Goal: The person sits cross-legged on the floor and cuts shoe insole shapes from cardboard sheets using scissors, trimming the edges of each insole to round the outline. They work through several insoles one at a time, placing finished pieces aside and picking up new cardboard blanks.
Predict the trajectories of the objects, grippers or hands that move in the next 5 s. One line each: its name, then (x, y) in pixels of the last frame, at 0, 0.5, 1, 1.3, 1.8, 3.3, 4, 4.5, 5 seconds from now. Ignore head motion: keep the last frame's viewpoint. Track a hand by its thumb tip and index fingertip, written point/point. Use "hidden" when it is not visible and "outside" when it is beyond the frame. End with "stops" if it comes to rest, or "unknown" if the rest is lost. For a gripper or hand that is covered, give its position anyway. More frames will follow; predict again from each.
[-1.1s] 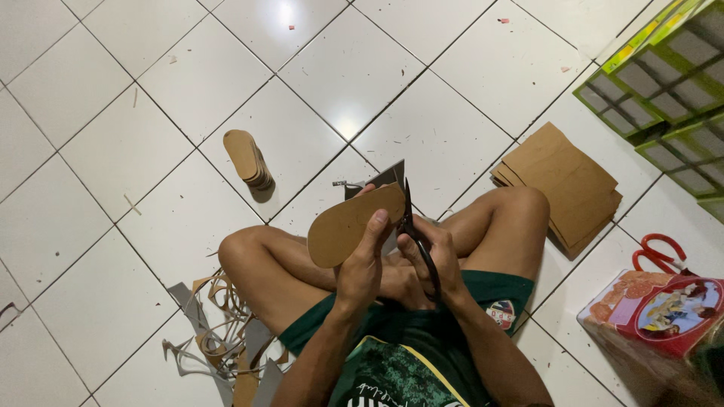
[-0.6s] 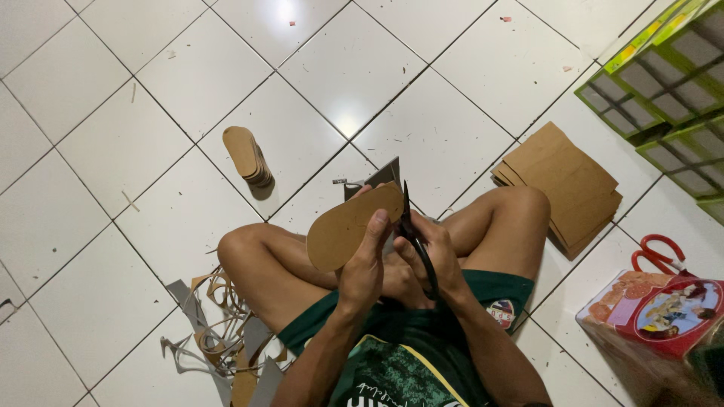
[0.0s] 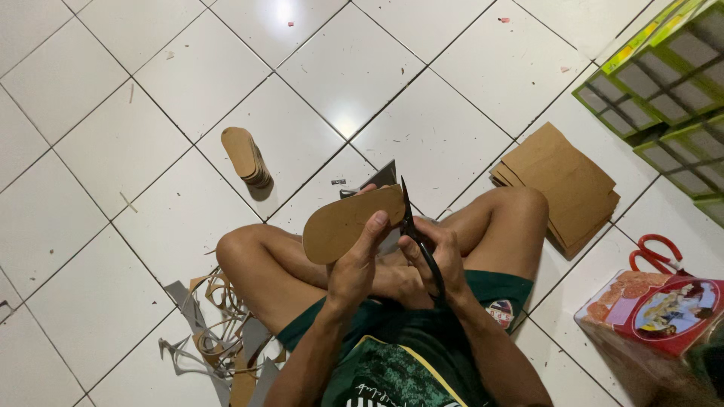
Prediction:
black scissors: (412, 230) (409, 230) (410, 230) (410, 232) (411, 233) (416, 244) (432, 255) (432, 258) (445, 247)
brown cardboard insole: (352, 223) (348, 217) (349, 217) (347, 212) (346, 205) (350, 188) (378, 193) (381, 195) (357, 208)
grey-backed brown cardboard sheet: (380, 192) (380, 193) (380, 193) (380, 198) (379, 205) (376, 224) (385, 237) (377, 189) (377, 189)
left hand: (378, 216)/(374, 187) (377, 210)/(373, 187) (380, 216)/(385, 209) (378, 214)/(379, 208) (378, 213)/(379, 206) (378, 214)/(374, 202) (399, 214)/(392, 213) (398, 216)/(395, 215) (381, 215)/(377, 203)
right hand: (399, 242)/(398, 238) (396, 240)/(393, 236) (397, 240)/(398, 241) (399, 245)/(399, 244) (402, 245)/(394, 238) (404, 259)/(405, 252) (422, 267)/(421, 271) (424, 266)/(421, 274) (425, 257)/(430, 245)

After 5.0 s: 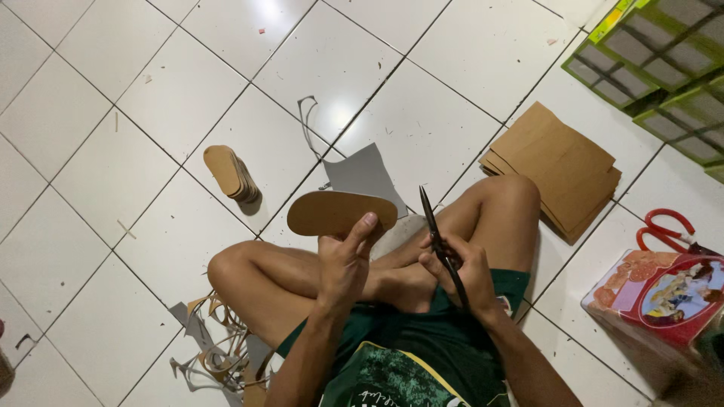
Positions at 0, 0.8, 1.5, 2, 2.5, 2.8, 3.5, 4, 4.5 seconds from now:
black scissors: (438, 243) (432, 266) (436, 277) (454, 236) (426, 237) (437, 231) (445, 232) (429, 230) (445, 211)
brown cardboard insole: (342, 214) (336, 242) (330, 245) (324, 220) (310, 207) (219, 176) (218, 169) stops
grey-backed brown cardboard sheet: (364, 183) (364, 183) (364, 183) (364, 183) (364, 183) (364, 183) (364, 183) (368, 188) (386, 205)
left hand: (367, 218)/(363, 205) (370, 247)/(358, 227) (367, 259)/(357, 237) (345, 229)/(353, 219) (329, 220)/(322, 208) (231, 179)/(228, 176) (188, 183)/(185, 175) (368, 190)/(338, 143) (350, 213)/(348, 215)
right hand: (418, 255)/(423, 242) (414, 291)/(425, 248) (424, 303)/(429, 264) (438, 252)/(442, 231) (412, 246)/(416, 240) (422, 231)/(425, 242) (431, 228)/(429, 240) (416, 225)/(414, 233) (430, 206)/(423, 204)

